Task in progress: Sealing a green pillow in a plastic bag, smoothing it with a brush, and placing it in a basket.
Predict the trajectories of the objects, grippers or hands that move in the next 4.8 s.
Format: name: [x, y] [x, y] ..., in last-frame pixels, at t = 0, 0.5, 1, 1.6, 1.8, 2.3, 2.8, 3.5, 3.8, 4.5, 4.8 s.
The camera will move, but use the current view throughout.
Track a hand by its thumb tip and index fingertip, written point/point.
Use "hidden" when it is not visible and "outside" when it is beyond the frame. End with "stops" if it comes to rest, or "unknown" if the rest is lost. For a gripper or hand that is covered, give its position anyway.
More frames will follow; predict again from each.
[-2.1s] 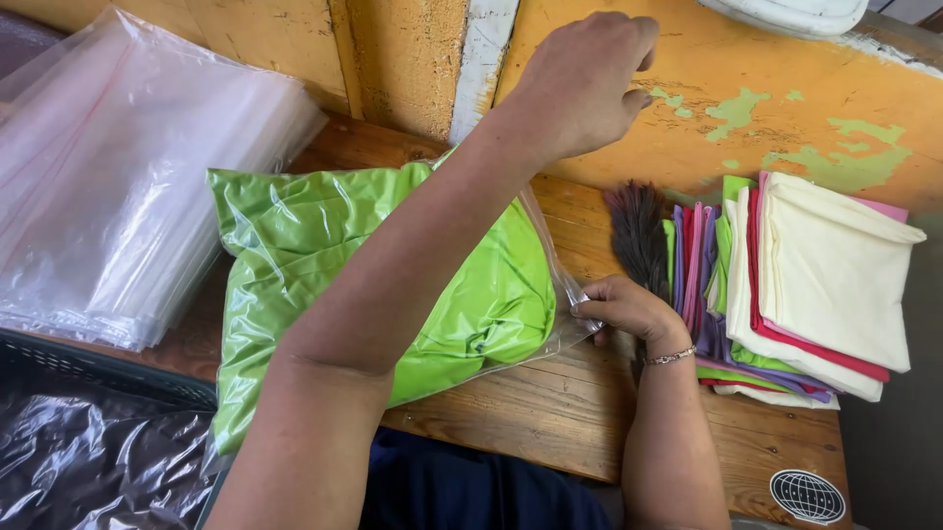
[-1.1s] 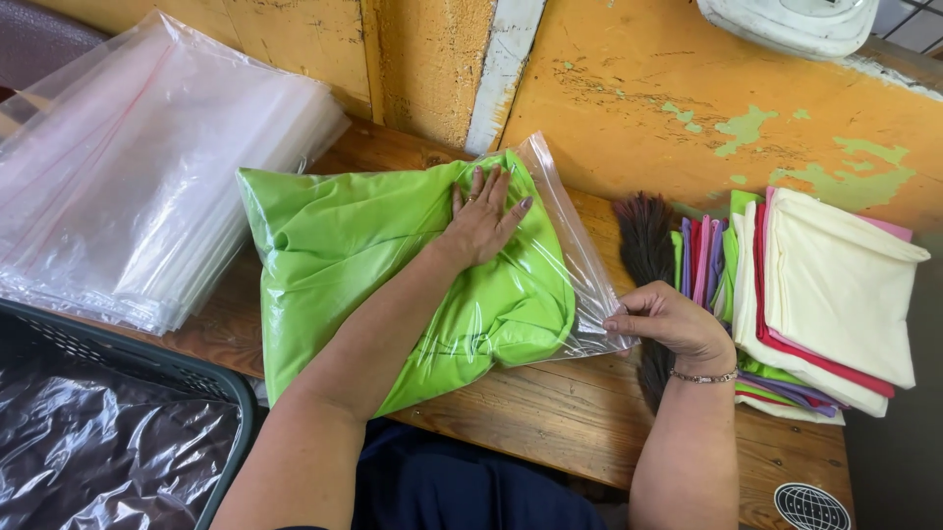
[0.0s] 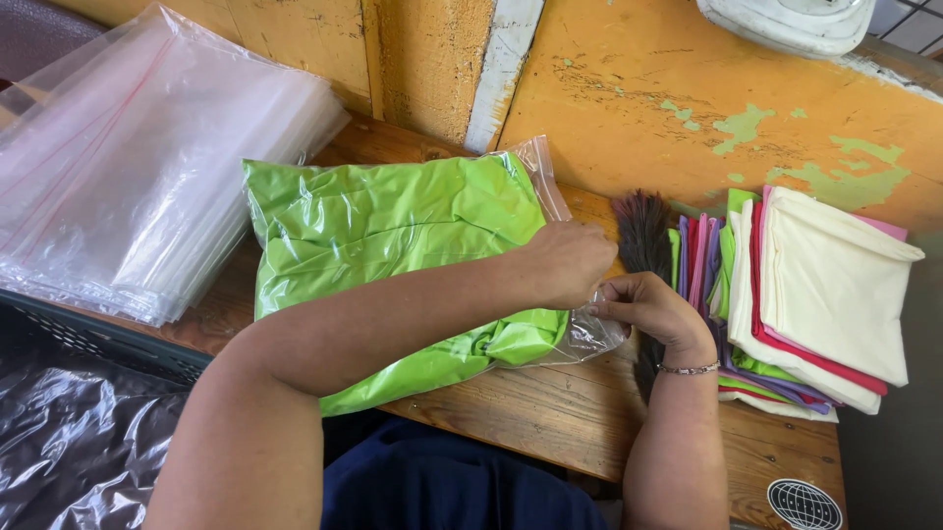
left hand: [604, 281]/[592, 272] [576, 280]/[561, 288] [587, 265]/[573, 285] [578, 271]/[563, 246] [574, 272]/[565, 246] [572, 275]/[564, 244] [570, 279]/[563, 241] [569, 280]/[570, 236] stops
right hand: [587, 314]/[600, 319] [579, 302]/[601, 314] [596, 294]/[599, 256] [602, 271]/[592, 289] [591, 299]/[597, 315] [592, 298]/[597, 308] [575, 270]/[580, 262] [576, 258]/[570, 261] [575, 255]/[569, 258] [573, 257]/[577, 260] [578, 258]/[579, 261]

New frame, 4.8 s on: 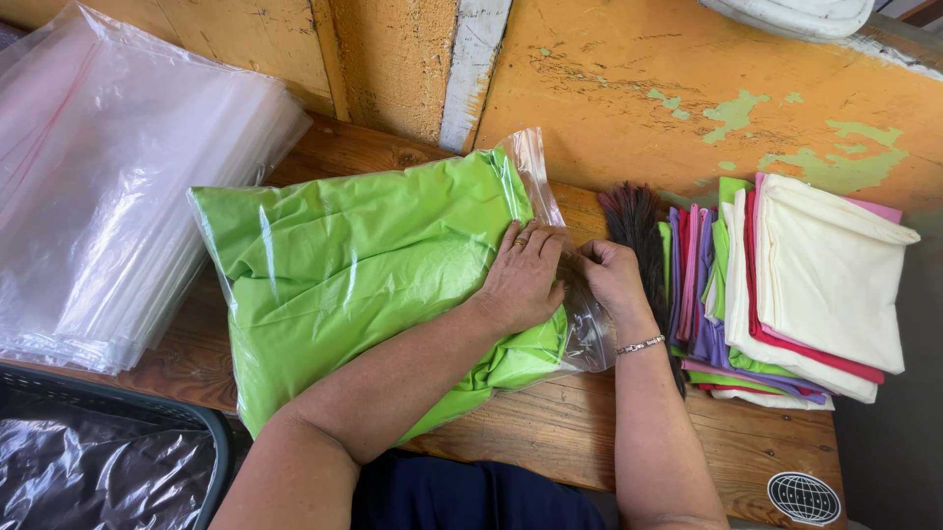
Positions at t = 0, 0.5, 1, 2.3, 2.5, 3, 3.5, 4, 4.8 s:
left hand: [563, 289]/[563, 240] [563, 289]/[566, 246] [564, 290]/[566, 239] [580, 293]/[588, 238] [576, 286]/[581, 233] [576, 287]/[581, 235] [572, 289]/[576, 236] [557, 267]/[580, 228] [542, 258]/[534, 255]
right hand: [568, 257]/[568, 260] [566, 253]/[562, 257] [567, 249]/[559, 252] [574, 253]/[565, 253] [576, 263]/[573, 260] [565, 261]/[562, 261] [566, 262]/[567, 264] [568, 259]/[566, 260] [564, 283]/[562, 280]

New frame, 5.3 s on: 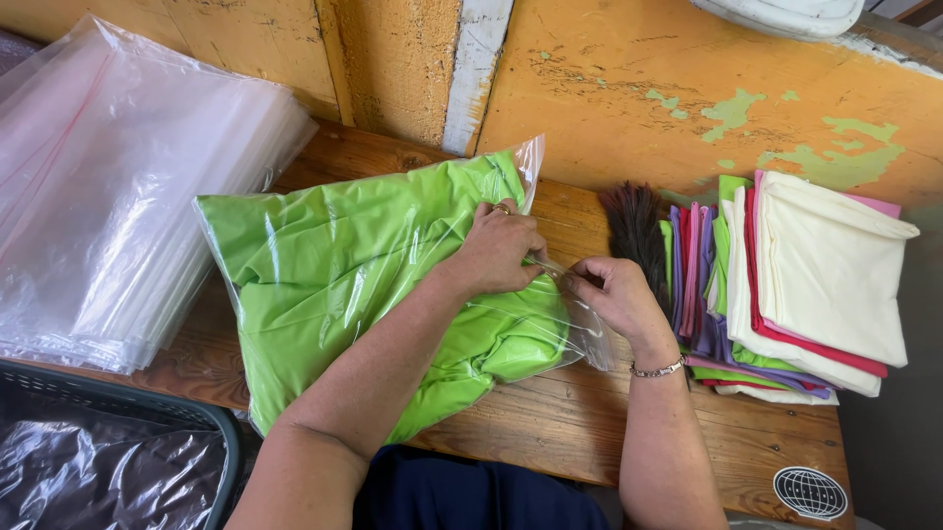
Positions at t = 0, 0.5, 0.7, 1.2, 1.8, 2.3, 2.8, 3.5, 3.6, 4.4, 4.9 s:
left hand: [540, 271]/[538, 268] [547, 272]/[540, 270] [546, 268]/[540, 268] [543, 267]/[537, 271] [535, 260]/[530, 265] [536, 265]/[525, 268] [537, 267]/[524, 267] [531, 262]/[521, 267] [533, 263]/[525, 268] [531, 258]/[544, 212] [552, 262]/[549, 240]
right hand: [567, 283]/[563, 281] [567, 279]/[560, 271] [571, 276]/[563, 271] [564, 277]/[563, 252] [558, 272]/[559, 261] [558, 273]/[553, 270] [556, 275]/[552, 269] [559, 270]/[554, 267] [554, 271]/[553, 259] [566, 263]/[566, 263] [571, 260]/[567, 259]

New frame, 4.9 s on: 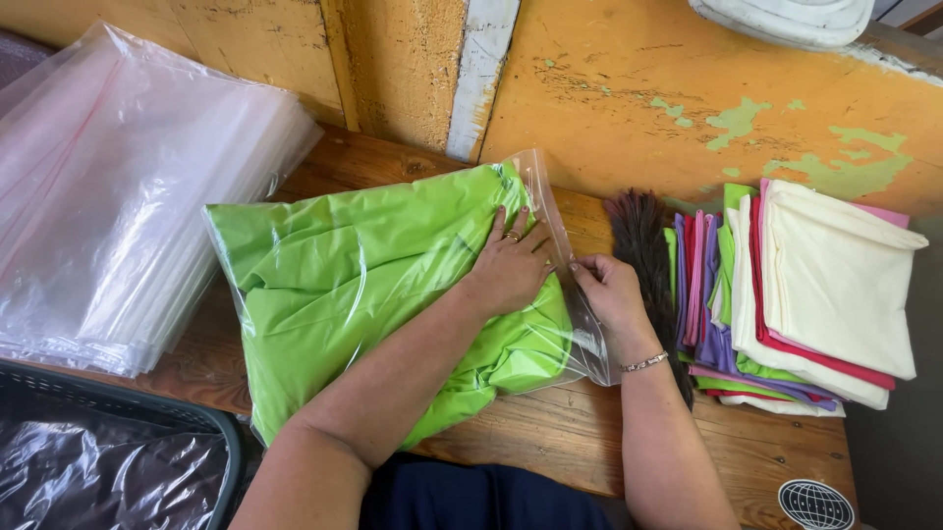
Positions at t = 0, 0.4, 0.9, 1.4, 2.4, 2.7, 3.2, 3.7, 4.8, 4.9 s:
green pillow in a clear plastic bag: [398, 299] [397, 302] [399, 300] [393, 299] [394, 291] [374, 290] [369, 304] stops
left hand: [554, 268]/[552, 246] [553, 270]/[551, 242] [554, 270]/[551, 243] [546, 263]/[549, 240] [616, 334]/[590, 291] [519, 390]/[532, 328] [560, 324]/[542, 291] [554, 325]/[543, 294] [534, 275]/[534, 242] [529, 306]/[532, 258]
right hand: [573, 267]/[570, 265] [564, 276]/[568, 258] [568, 281]/[571, 277] [584, 308]/[589, 321] [601, 346]/[614, 318] [586, 376]/[584, 360] [552, 411]/[547, 396] [563, 357]/[569, 347] [551, 362]/[560, 365] [550, 363]/[560, 367]

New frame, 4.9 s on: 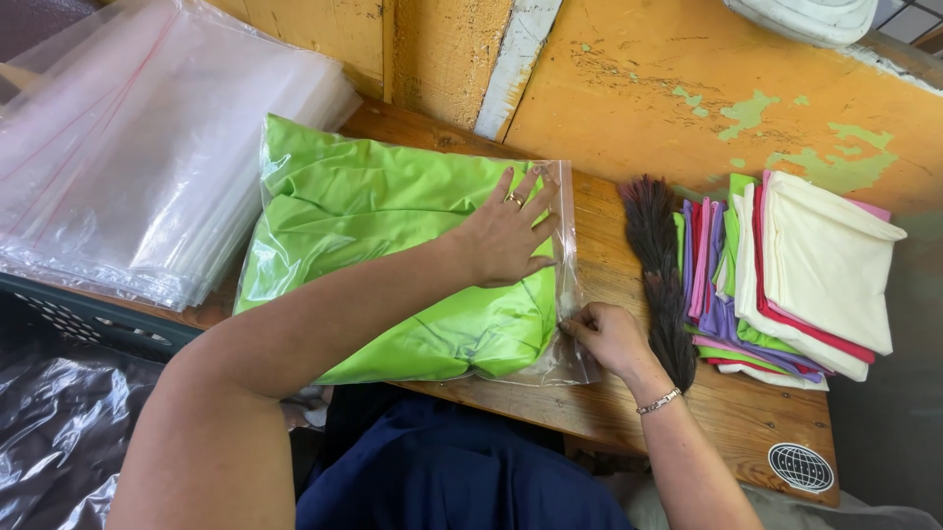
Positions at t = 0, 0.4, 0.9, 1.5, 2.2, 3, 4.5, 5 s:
left hand: [556, 262]/[558, 221] [540, 323]/[558, 260] [537, 269]/[550, 243] [539, 254]/[533, 231] [536, 218]/[541, 189] [522, 233]/[532, 199] [525, 236]/[528, 194] [529, 245]/[528, 197]
right hand: [566, 323]/[574, 328] [565, 327]/[570, 330] [508, 297]/[555, 250] [469, 306]/[509, 255] [471, 306]/[514, 254] [443, 286]/[496, 224] [429, 308]/[476, 248] [471, 309]/[509, 264]

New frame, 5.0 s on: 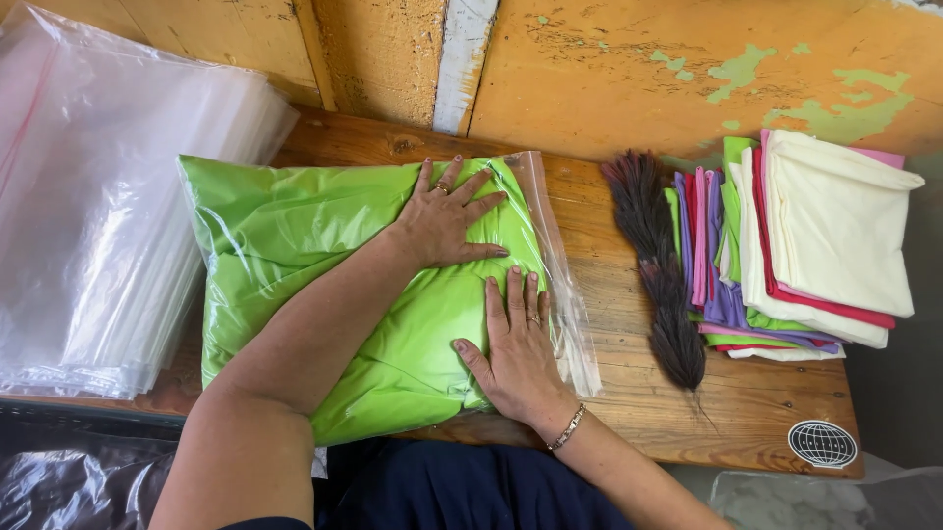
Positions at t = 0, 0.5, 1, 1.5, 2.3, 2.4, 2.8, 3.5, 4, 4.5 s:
right hand: [454, 343]/[490, 282] [549, 294]/[570, 263] [557, 278]/[559, 280] [553, 246]/[556, 247] [552, 251]/[563, 246] [553, 253]/[563, 246] [550, 252]/[568, 238] [551, 253]/[555, 242] [550, 256]/[555, 248] [553, 255]/[554, 251]

